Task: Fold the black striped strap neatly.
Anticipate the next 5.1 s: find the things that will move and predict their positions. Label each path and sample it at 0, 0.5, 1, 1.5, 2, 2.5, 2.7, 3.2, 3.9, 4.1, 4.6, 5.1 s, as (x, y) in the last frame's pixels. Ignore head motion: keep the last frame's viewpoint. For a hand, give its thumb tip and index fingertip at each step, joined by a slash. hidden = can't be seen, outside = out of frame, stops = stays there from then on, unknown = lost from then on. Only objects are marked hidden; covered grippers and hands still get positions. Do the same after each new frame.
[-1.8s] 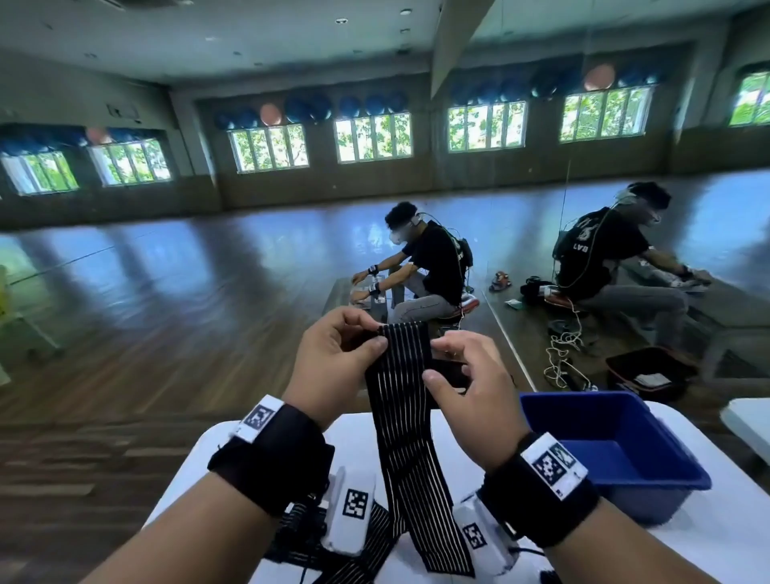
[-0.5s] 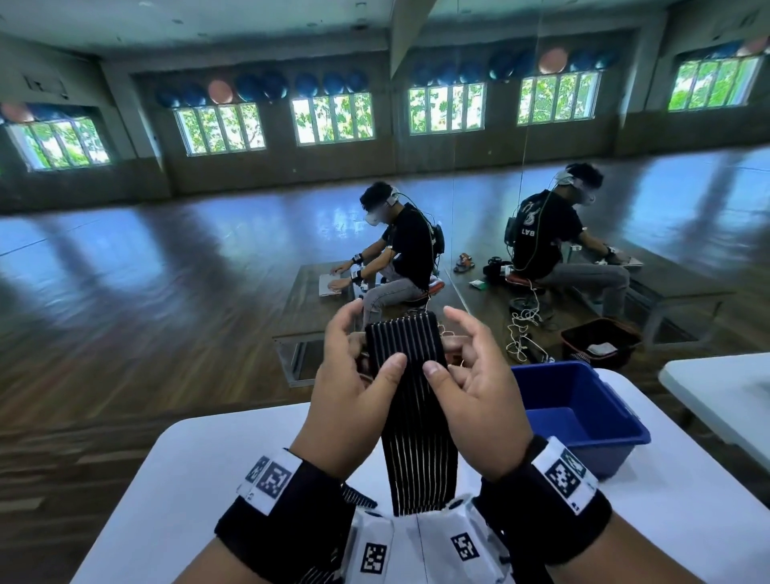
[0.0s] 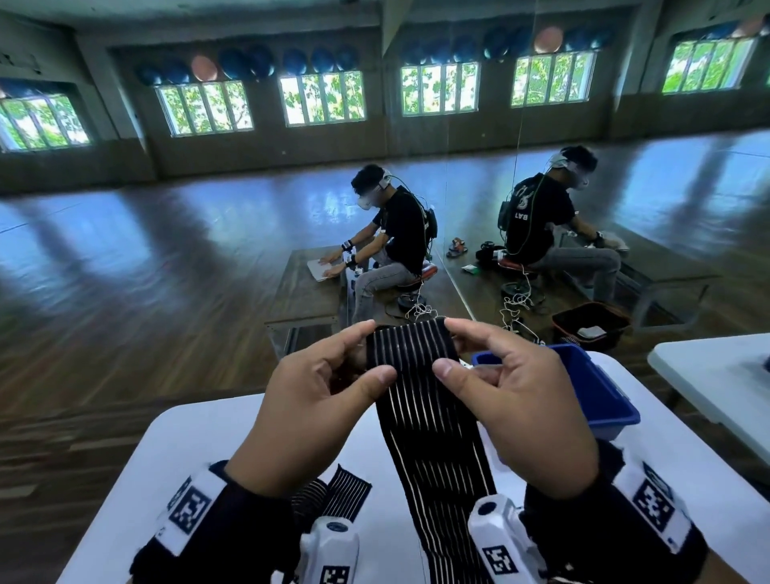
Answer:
black striped strap: (431, 440) (403, 388) (398, 425) (416, 531) (419, 548) (417, 536) (416, 533) (415, 531) (415, 522) (421, 527) (423, 537) (425, 529)
left hand: (390, 377)/(377, 325) (372, 311)/(367, 274) (387, 461)/(380, 448) outside (375, 482)/(379, 478) (386, 442)/(381, 442) (383, 448)/(381, 442) outside outside outside outside outside
right hand: (442, 370)/(442, 325) (408, 306)/(411, 278) (426, 455)/(426, 441) outside (430, 466)/(435, 470) (430, 448)/(421, 437) (430, 448)/(423, 440) outside outside outside outside outside

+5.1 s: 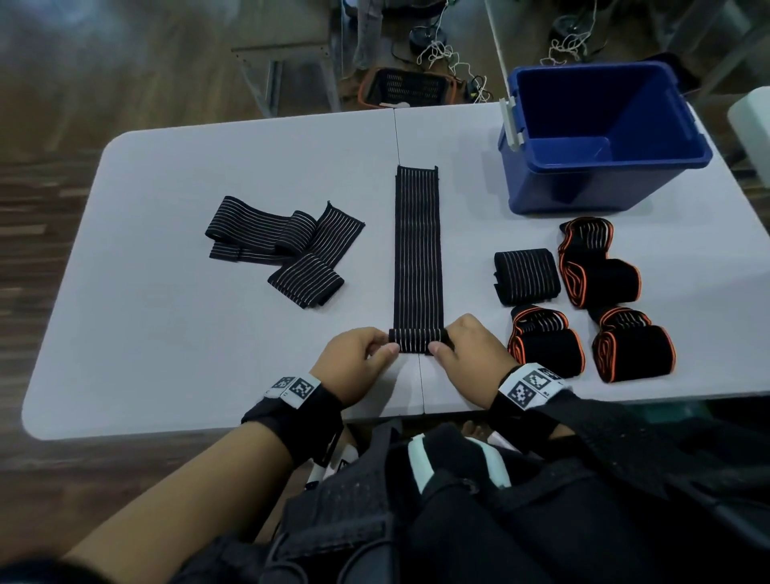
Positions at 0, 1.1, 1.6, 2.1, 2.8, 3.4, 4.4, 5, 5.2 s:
black striped strap: (419, 265) (420, 271) (424, 286) (425, 294) (426, 287) (412, 289) (404, 294) (400, 295) (409, 300)
left hand: (394, 345)/(392, 347) (402, 349)/(399, 314) (407, 328)/(387, 350) (404, 368)/(405, 314) (403, 307)/(389, 291) (417, 347)/(400, 298) (395, 305)/(373, 310) (394, 320)/(385, 275) (401, 324)/(399, 292)
right hand: (433, 343)/(443, 348) (439, 346)/(443, 320) (439, 331)/(454, 321) (420, 373)/(439, 324) (438, 320)/(448, 331) (429, 330)/(438, 295) (405, 301)/(431, 281) (411, 312)/(417, 255) (420, 314)/(421, 263)

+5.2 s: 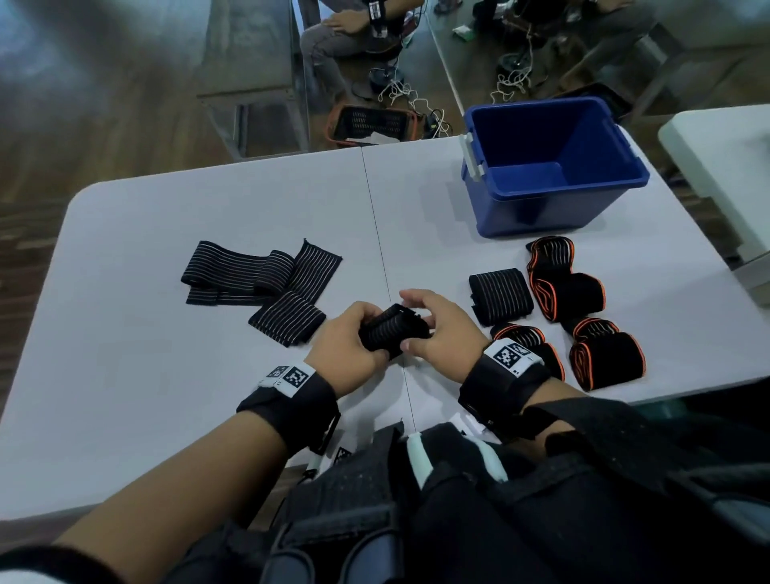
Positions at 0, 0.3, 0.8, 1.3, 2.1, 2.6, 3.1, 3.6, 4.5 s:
black striped strap: (392, 330) (417, 339) (443, 313) (423, 305) stops
black striped strap: (298, 297) (298, 297) (298, 297) (298, 297) (201, 324) (214, 323) (221, 353) (220, 348) (150, 353)
black striped strap: (236, 275) (236, 275) (236, 275) (236, 275) (236, 275) (236, 275) (246, 283) (240, 297) (254, 307)
left hand: (386, 354)/(381, 322) (393, 336)/(380, 327) (417, 320)/(414, 312) (346, 302)/(341, 296) (247, 341)/(241, 327) (227, 343)/(239, 358) (204, 272)/(192, 278) (220, 332)/(243, 322) (199, 269)/(203, 252)
right hand: (404, 343)/(400, 293) (421, 336)/(438, 324) (457, 318)/(465, 300) (427, 277)/(430, 267) (291, 306)/(305, 300) (301, 304)/(295, 284) (318, 297)/(312, 291) (332, 308)/(324, 279) (308, 278)/(290, 252)

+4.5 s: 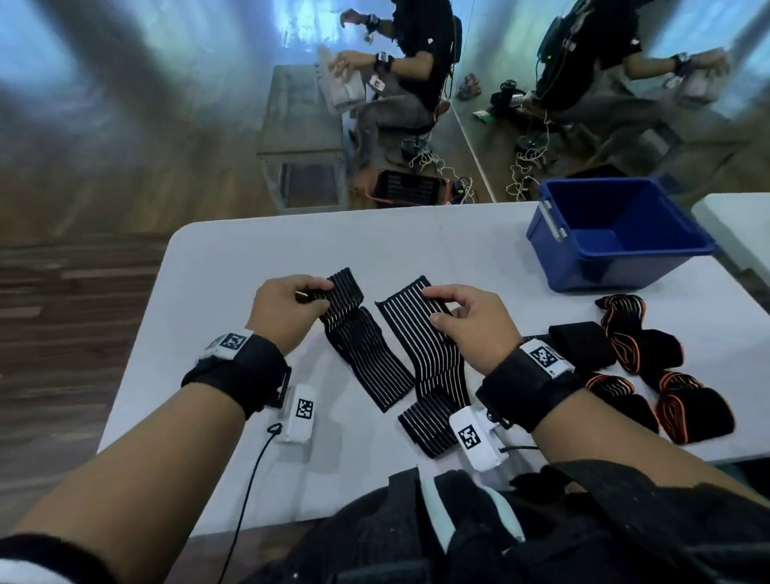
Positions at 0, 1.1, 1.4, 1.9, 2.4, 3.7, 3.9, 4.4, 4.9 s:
black striped strap: (433, 364) (654, 391) outside outside (705, 172) (421, 352) (421, 354) (436, 366) (437, 359)
black striped strap: (361, 343) (448, 392) (514, 338) (563, 287) (491, 227) (420, 366) (420, 367) (422, 370) (415, 356)
left hand: (323, 304)/(331, 289) (425, 264)/(440, 257) (478, 218)/(474, 199) (558, 167)/(570, 146) (477, 135)/(498, 58) (388, 255)/(385, 243) (387, 298)/(385, 287) (425, 500)/(421, 452) (420, 453)/(405, 457)
right hand: (433, 317)/(422, 293) (485, 287)/(485, 261) (530, 241)/(544, 215) (583, 162)/(603, 105) (500, 211)/(513, 178) (445, 494)/(453, 442) (459, 503)/(454, 439) (481, 485)/(453, 446) (453, 448)/(462, 446)

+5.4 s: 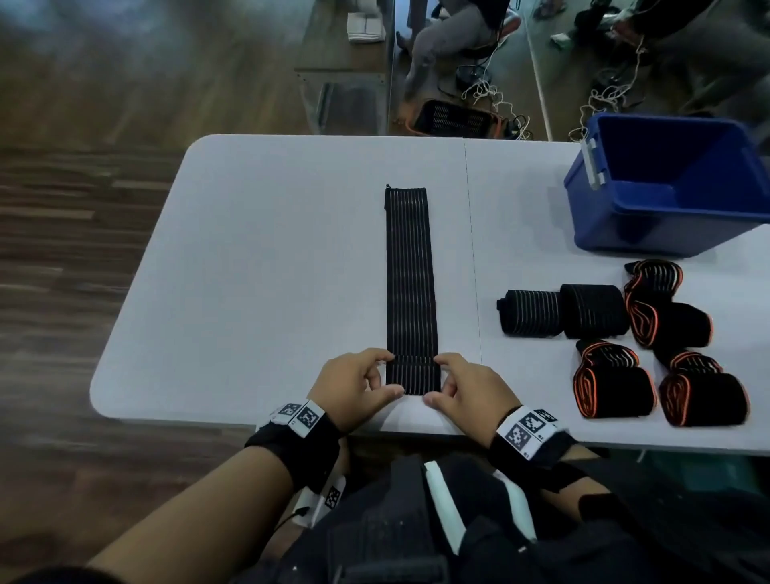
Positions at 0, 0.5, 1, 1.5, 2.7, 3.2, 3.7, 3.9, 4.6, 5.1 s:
left hand: (400, 385)/(394, 356) (392, 375)/(396, 353) (398, 393)/(399, 353) (401, 377)/(406, 353) (395, 358)/(402, 363) (405, 399)/(406, 359) (393, 353)/(377, 344) (393, 355)/(376, 351) (380, 362)/(382, 330) (389, 349)/(375, 338)
right hand: (426, 390)/(432, 355) (429, 372)/(429, 356) (434, 389)/(431, 358) (426, 384)/(430, 357) (427, 362)/(426, 362) (427, 377)/(424, 360) (425, 352)/(434, 340) (422, 351)/(429, 340) (414, 364)/(424, 360) (421, 350)/(442, 357)

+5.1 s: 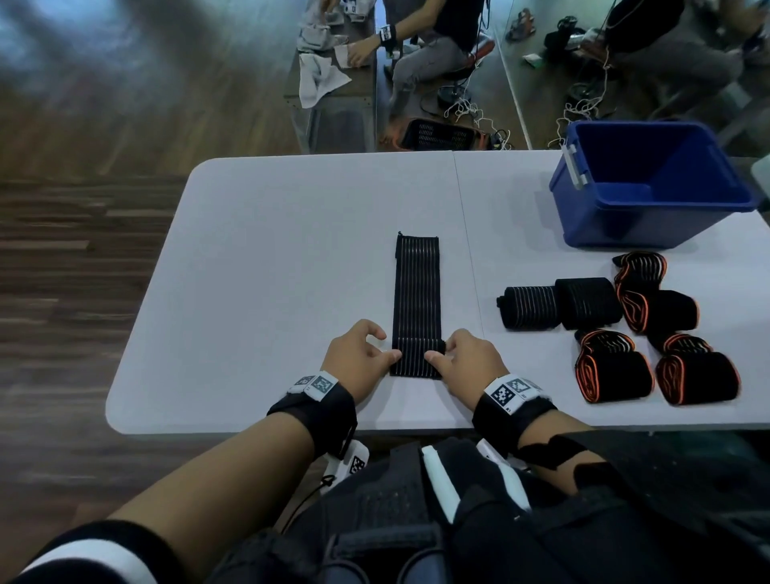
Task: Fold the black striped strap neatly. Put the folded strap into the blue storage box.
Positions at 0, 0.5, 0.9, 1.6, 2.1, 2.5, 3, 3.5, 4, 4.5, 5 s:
black striped strap: (417, 308) (417, 306) (417, 307) (417, 313) (418, 318) (414, 329) (400, 323) (397, 325) (432, 332) (495, 369) (535, 356)
black striped strap: (417, 308) (417, 306) (417, 307) (417, 313) (418, 318) (414, 329) (400, 323) (397, 325) (432, 332) (495, 369) (535, 356)
left hand: (398, 349)/(384, 339) (381, 358)/(395, 332) (395, 339)/(387, 357) (405, 359)/(397, 327) (401, 342)/(393, 345) (402, 336)/(383, 355) (393, 344)/(368, 320) (395, 353)/(380, 301) (420, 356)/(418, 332) (481, 372)/(480, 356) (510, 345)/(505, 336)
right hand: (429, 349)/(449, 354) (430, 373)/(436, 335) (438, 340)/(446, 362) (427, 354)/(436, 322) (444, 344)/(446, 356) (443, 334)/(449, 355) (410, 336)/(423, 333) (410, 346)/(394, 314) (441, 350)/(447, 306) (504, 372)/(514, 363) (548, 370)/(562, 352)

